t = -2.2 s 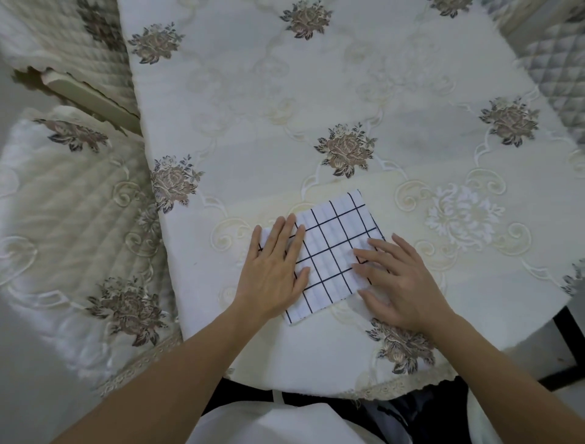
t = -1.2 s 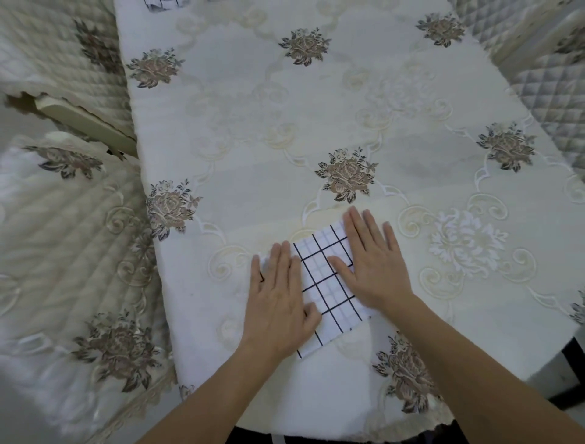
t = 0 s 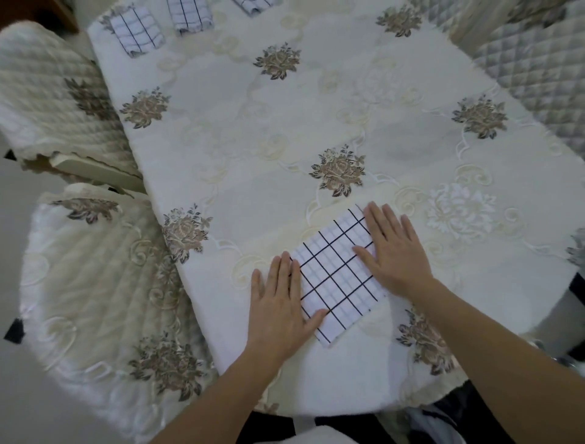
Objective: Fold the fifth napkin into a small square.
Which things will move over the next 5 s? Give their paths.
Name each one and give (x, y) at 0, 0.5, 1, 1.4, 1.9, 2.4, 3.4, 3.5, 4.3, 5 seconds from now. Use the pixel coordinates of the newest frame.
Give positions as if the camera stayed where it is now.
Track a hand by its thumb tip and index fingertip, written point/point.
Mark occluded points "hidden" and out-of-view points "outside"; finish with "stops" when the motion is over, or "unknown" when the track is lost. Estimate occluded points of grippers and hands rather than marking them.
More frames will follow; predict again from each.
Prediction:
white grid-patterned napkin: (336, 273) (337, 277) (335, 276) (337, 278) (356, 281) (355, 284) (365, 266) (376, 264) (374, 273) (371, 273)
left hand: (321, 308)/(289, 266) (345, 234)/(353, 223) (364, 238)/(385, 226) (366, 239)/(377, 227) (371, 233)/(376, 224) (369, 233)/(377, 218) (382, 218)/(381, 214) (382, 216)/(381, 212) (322, 252)/(343, 253) (335, 232)/(343, 227)
right hand: (358, 245)/(371, 210) (406, 260)/(420, 250) (383, 262)/(412, 260) (389, 263)/(399, 257) (394, 257)/(407, 240) (402, 252)/(408, 249) (401, 240)/(415, 241) (408, 233)/(414, 231) (395, 305)/(388, 274) (386, 301)/(379, 282)

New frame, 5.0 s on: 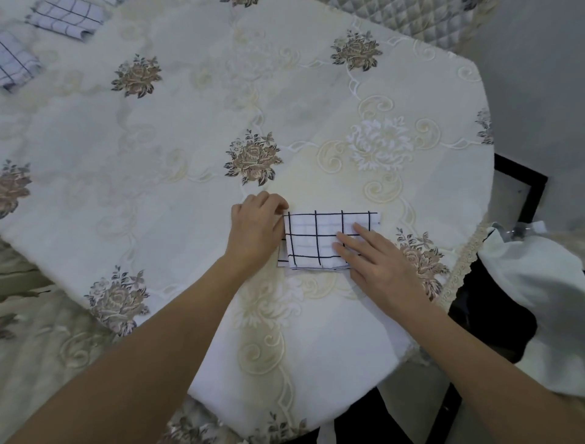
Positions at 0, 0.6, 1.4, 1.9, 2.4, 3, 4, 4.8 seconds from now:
left hand: (277, 219)/(282, 210) (271, 207)/(285, 205) (321, 246)/(319, 212) (319, 250)/(320, 213) (314, 249)/(308, 210) (318, 240)/(313, 206) (295, 260)/(293, 228) (300, 272)/(286, 253)
right hand: (356, 260)/(341, 246) (355, 257)/(336, 247) (350, 263)/(334, 254) (300, 241)/(313, 205) (344, 251)/(369, 214) (340, 249)/(372, 215) (334, 226)/(347, 198) (329, 226)/(339, 210)

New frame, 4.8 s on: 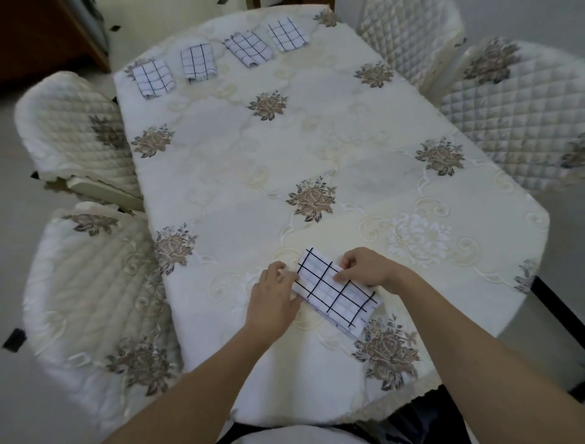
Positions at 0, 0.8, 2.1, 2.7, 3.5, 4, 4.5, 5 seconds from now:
white grid-patterned napkin: (335, 292) (292, 276) (32, 368) outside outside outside outside outside
left hand: (298, 301)/(296, 281) (247, 262)/(285, 277) outside outside outside outside outside outside
right hand: (337, 280)/(350, 273) (308, 262)/(294, 260) (42, 319)/(62, 347) outside outside outside outside outside

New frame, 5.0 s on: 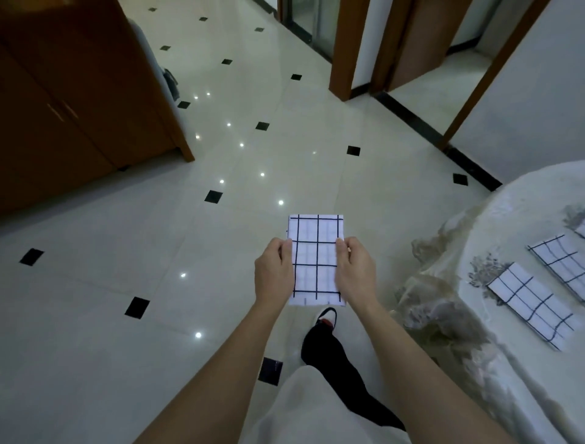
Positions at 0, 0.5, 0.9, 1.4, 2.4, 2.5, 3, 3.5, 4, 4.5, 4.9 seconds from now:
white grid-patterned napkin: (316, 260) (372, 153) (406, 126) (436, 85) outside outside outside outside outside outside outside
left hand: (287, 242)/(289, 259) (352, 135)/(351, 149) (392, 106)/(390, 118) (428, 62)/(425, 71) outside outside outside outside outside outside outside
right hand: (342, 240)/(340, 259) (397, 141)/(392, 156) (431, 116)/(426, 128) (460, 73)/(449, 86) outside outside outside outside outside outside outside

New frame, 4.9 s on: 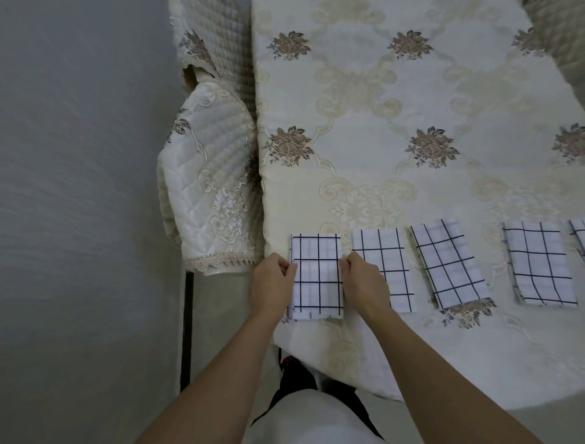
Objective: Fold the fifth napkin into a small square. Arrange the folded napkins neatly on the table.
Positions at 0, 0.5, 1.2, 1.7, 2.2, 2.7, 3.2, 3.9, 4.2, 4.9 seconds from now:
left hand: (291, 263)/(287, 270) (305, 315)/(308, 299) (299, 329)/(310, 311) (301, 324)/(304, 311) (355, 301)/(354, 279) (384, 332)/(382, 303) (376, 317)/(381, 294) (372, 329)/(380, 311) (428, 320)/(421, 303) (442, 323)/(449, 293)
right hand: (347, 259)/(349, 274) (348, 318)/(340, 295) (355, 341)/(340, 304) (342, 340)/(333, 305) (413, 297)/(403, 265) (430, 325)/(416, 295) (430, 333)/(415, 302) (428, 340)/(415, 312) (456, 322)/(445, 301) (503, 323)/(481, 290)

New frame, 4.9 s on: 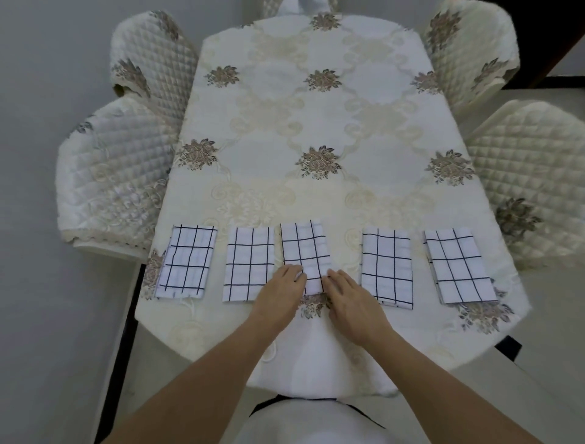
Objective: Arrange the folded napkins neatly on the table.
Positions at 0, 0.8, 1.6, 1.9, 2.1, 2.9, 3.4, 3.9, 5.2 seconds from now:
left hand: (288, 312)/(297, 285) (300, 309)/(308, 286) (304, 306)/(302, 285) (304, 305)/(302, 285) (305, 306)/(306, 287) (342, 310)/(348, 283) (361, 311)/(369, 286) (365, 309)/(371, 291) (450, 315)/(450, 287)
right hand: (343, 317)/(331, 286) (341, 319)/(330, 289) (345, 298)/(337, 280) (350, 313)/(340, 284) (353, 318)/(343, 287) (387, 320)/(383, 282) (422, 328)/(408, 291) (423, 318)/(407, 288) (506, 325)/(486, 287)

